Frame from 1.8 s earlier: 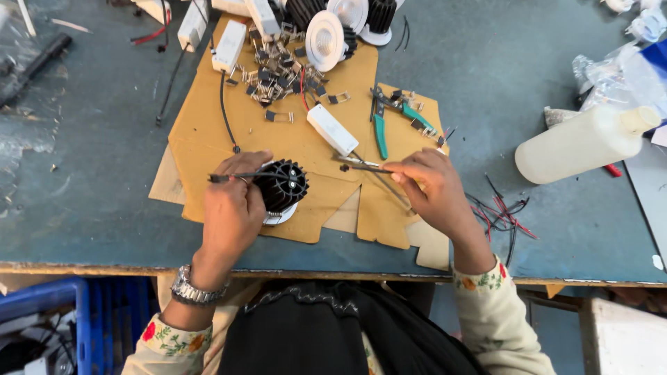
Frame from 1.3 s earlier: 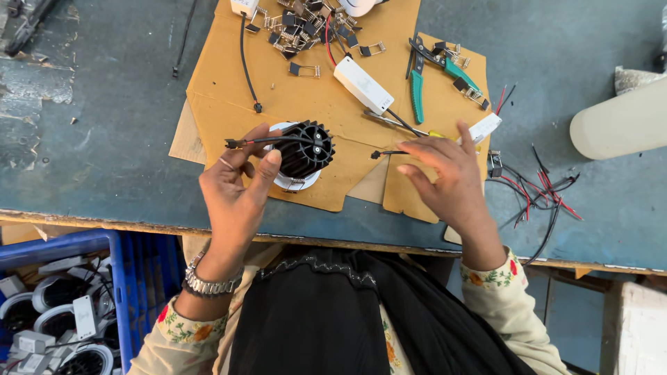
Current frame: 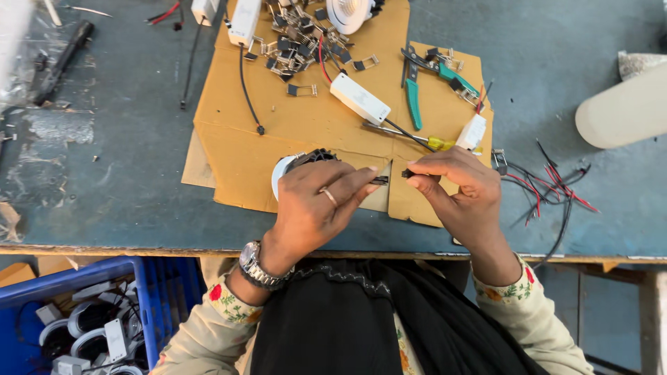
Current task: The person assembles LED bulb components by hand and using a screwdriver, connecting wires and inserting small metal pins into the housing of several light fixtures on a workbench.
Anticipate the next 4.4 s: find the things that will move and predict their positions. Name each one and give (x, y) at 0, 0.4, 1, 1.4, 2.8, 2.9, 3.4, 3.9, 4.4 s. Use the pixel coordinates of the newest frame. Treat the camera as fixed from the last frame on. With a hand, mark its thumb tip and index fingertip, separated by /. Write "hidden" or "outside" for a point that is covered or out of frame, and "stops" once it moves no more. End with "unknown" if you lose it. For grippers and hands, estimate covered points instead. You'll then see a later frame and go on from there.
white downlight with black heat sink: (300, 170) (302, 171) (304, 175) (306, 174) (325, 135) (186, 182) hidden hidden hidden
white LED driver with wires: (471, 133) (462, 135) (469, 133) (462, 129) outside outside hidden hidden hidden
left hand: (373, 186)/(369, 171) (381, 192)/(378, 177) (380, 194)/(380, 178) (385, 198)/(384, 185) (417, 220)/(419, 203) (405, 269)/(408, 244) (334, 301)/(340, 268) (248, 309)/(257, 267) outside/(460, 348)
right hand: (408, 177)/(415, 163) (403, 189)/(406, 172) (400, 191)/(403, 173) (401, 196)/(400, 180) (401, 204)/(423, 162) (400, 204)/(418, 163) (403, 206)/(408, 177) (405, 210)/(407, 187) (408, 200)/(411, 178)

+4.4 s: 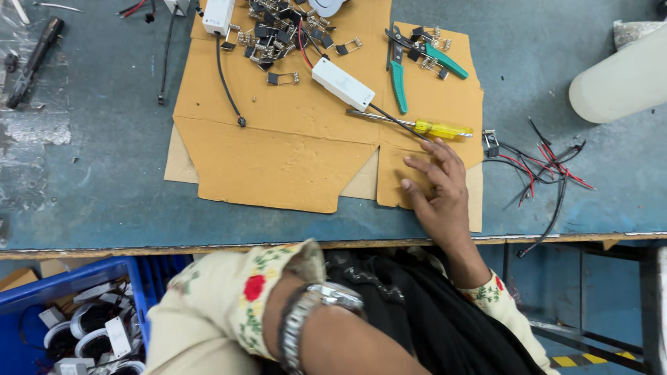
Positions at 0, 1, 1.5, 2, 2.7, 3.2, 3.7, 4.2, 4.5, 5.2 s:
white LED driver with wires: (343, 84) (343, 84) (327, 64) (265, 45) (131, 3) stops
white downlight with black heat sink: (327, 5) (327, 5) (327, 5) (327, 5) outside outside (341, 172) stops
yellow-handled screwdriver: (411, 124) (411, 124) (411, 124) (411, 124) (411, 124) (411, 124) (411, 124) (404, 141) (438, 144) (435, 158)
left hand: outside/(461, 322) (374, 135)/(395, 120) (367, 105)/(369, 100) (352, 34)/(382, 11) (354, 4)/outside (375, 4)/outside (350, 192)/(340, 144) (344, 192)/(333, 134) stops
right hand: (405, 183)/(408, 160) (404, 188)/(407, 164) (402, 185)/(405, 164) (401, 185)/(403, 166) (400, 185)/(400, 167) (400, 183)/(400, 166) (406, 159)/(406, 138) (413, 159)/(409, 138) (445, 145)/(442, 128) (430, 88)/(435, 83)

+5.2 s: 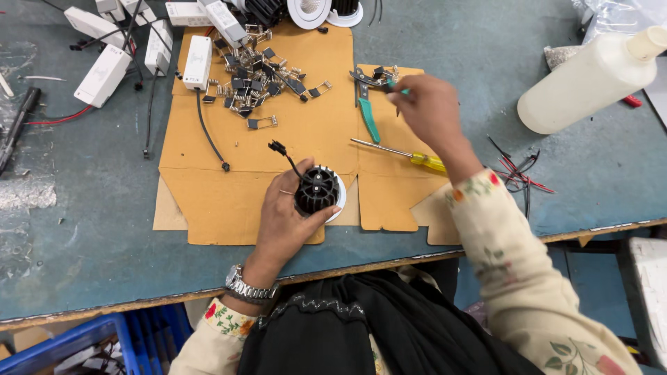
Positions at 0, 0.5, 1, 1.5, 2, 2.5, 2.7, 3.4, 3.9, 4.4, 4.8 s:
white downlight with black heat sink: (320, 193) (313, 205) stops
metal spring clip with black tab: hidden (386, 198) (406, 213) (400, 215) (405, 216) (411, 213) (411, 215) (398, 217) (409, 213) (400, 222) hidden
metal spring clip with black tab: hidden (377, 176) (397, 207) (392, 224) (389, 229) (393, 232) (393, 233) (398, 241) (389, 161) (397, 157) (397, 157)
left hand: (335, 211)/(308, 161) (311, 255)/(303, 239) (388, 215)/(392, 191) (391, 230)/(402, 231) (389, 230)/(397, 235) (389, 234)/(388, 237) (391, 236)/(385, 239) (388, 234)/(385, 238) (385, 203)/(378, 194) (387, 223)/(383, 244) (390, 246)/(383, 253)
right hand: (393, 102)/(396, 96) (386, 195)/(392, 180) (409, 205)/(404, 192) (404, 212)/(401, 198) (412, 216)/(411, 209) (418, 209)/(418, 205) (421, 208)/(417, 203) (407, 211)/(399, 209) (427, 217)/(421, 214) (399, 223)/(406, 219) (394, 245)/(389, 232)

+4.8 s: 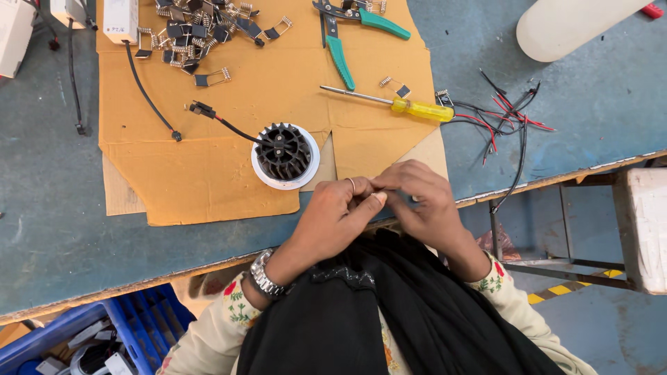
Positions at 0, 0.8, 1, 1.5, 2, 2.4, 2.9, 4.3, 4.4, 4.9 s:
white downlight with black heat sink: (285, 154) (285, 154) (285, 154) (285, 154) (285, 154) (285, 154) (319, 150) (105, 91) (121, 108) (113, 186)
metal spring clip with black tab: hidden hidden hidden (369, 189) (358, 193) (350, 195) (343, 196) (369, 105) (367, 110) (374, 153)
tan cardboard sheet: (267, 99) (267, 99) (267, 99) (267, 99) (267, 99) (267, 99) (267, 99) (267, 99) (267, 99) (283, 115)
left hand: (381, 195)/(373, 201) (359, 186)/(352, 208) (360, 187)/(353, 210) (359, 194)/(356, 213) (371, 190)/(358, 208) (311, 168)/(297, 111) (290, 161)/(325, 134) (47, 63)/(77, 47) (56, 78)/(90, 66) (47, 169)/(84, 152)
right hand: (385, 192)/(380, 178) (370, 192)/(367, 183) (368, 200)/(368, 189) (377, 180)/(373, 180) (374, 215)/(371, 198) (355, 202)/(347, 190) (349, 199)/(341, 193) (367, 113)/(364, 103) (369, 120)/(367, 110) (373, 156)/(374, 153)

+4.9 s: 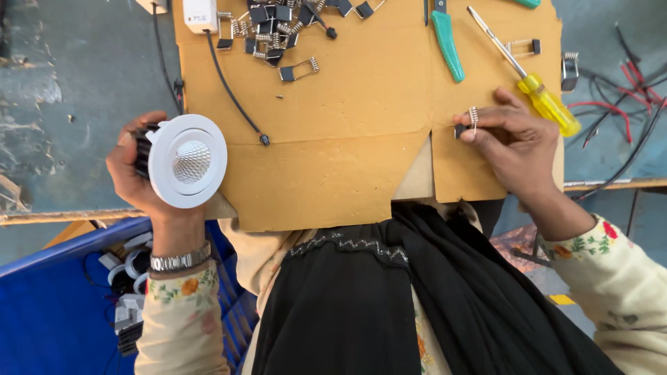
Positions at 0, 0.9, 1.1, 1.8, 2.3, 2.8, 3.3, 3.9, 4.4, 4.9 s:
white downlight with black heat sink: (181, 159) (391, 171) (391, 183) (393, 174) (384, 172) (382, 170) (392, 170) (378, 161) (366, 153) (366, 153)
metal spring clip with black tab: (467, 124) (409, 205) (408, 204) (405, 211) (410, 223) (410, 205) hidden hidden hidden (381, 193)
tan cardboard sheet: (363, 96) (383, 103) stops
left hand: (123, 137)/(153, 116) (396, 201)/(422, 150) (385, 204)/(421, 161) (420, 210)/(422, 175) (424, 197)/(417, 180) (417, 196)/(416, 177) (419, 196)/(426, 179) (425, 183)/(431, 165) (602, 95)/(587, 94) unknown
right hand: (465, 128)/(467, 123) (417, 210)/(407, 212) (417, 206)/(405, 207) (407, 218)/(399, 220) (403, 221)/(403, 224) (408, 208)/(417, 205) (409, 210)/(418, 203) (413, 205)/(430, 196) (393, 186)/(404, 144) (380, 192)/(396, 189)

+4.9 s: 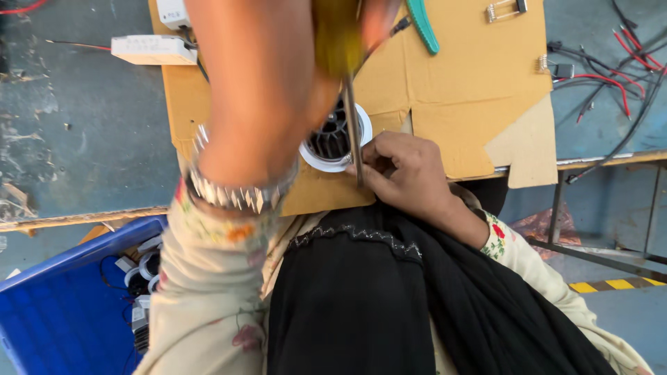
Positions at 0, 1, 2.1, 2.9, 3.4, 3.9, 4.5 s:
yellow-handled screwdriver: (483, 33) (321, 93) (337, 28) (346, 82) (385, 76) (431, 68) (428, 13)
metal spring clip with black tab: (354, 167) hidden (363, 149) (366, 145) (363, 145) (370, 151) (369, 144)
right hand: (353, 166)/(369, 162) (358, 172)/(368, 158) (369, 143)/(373, 142) (370, 137)/(377, 141) (368, 138)/(377, 142) (373, 141)/(379, 141) (376, 139)/(381, 138)

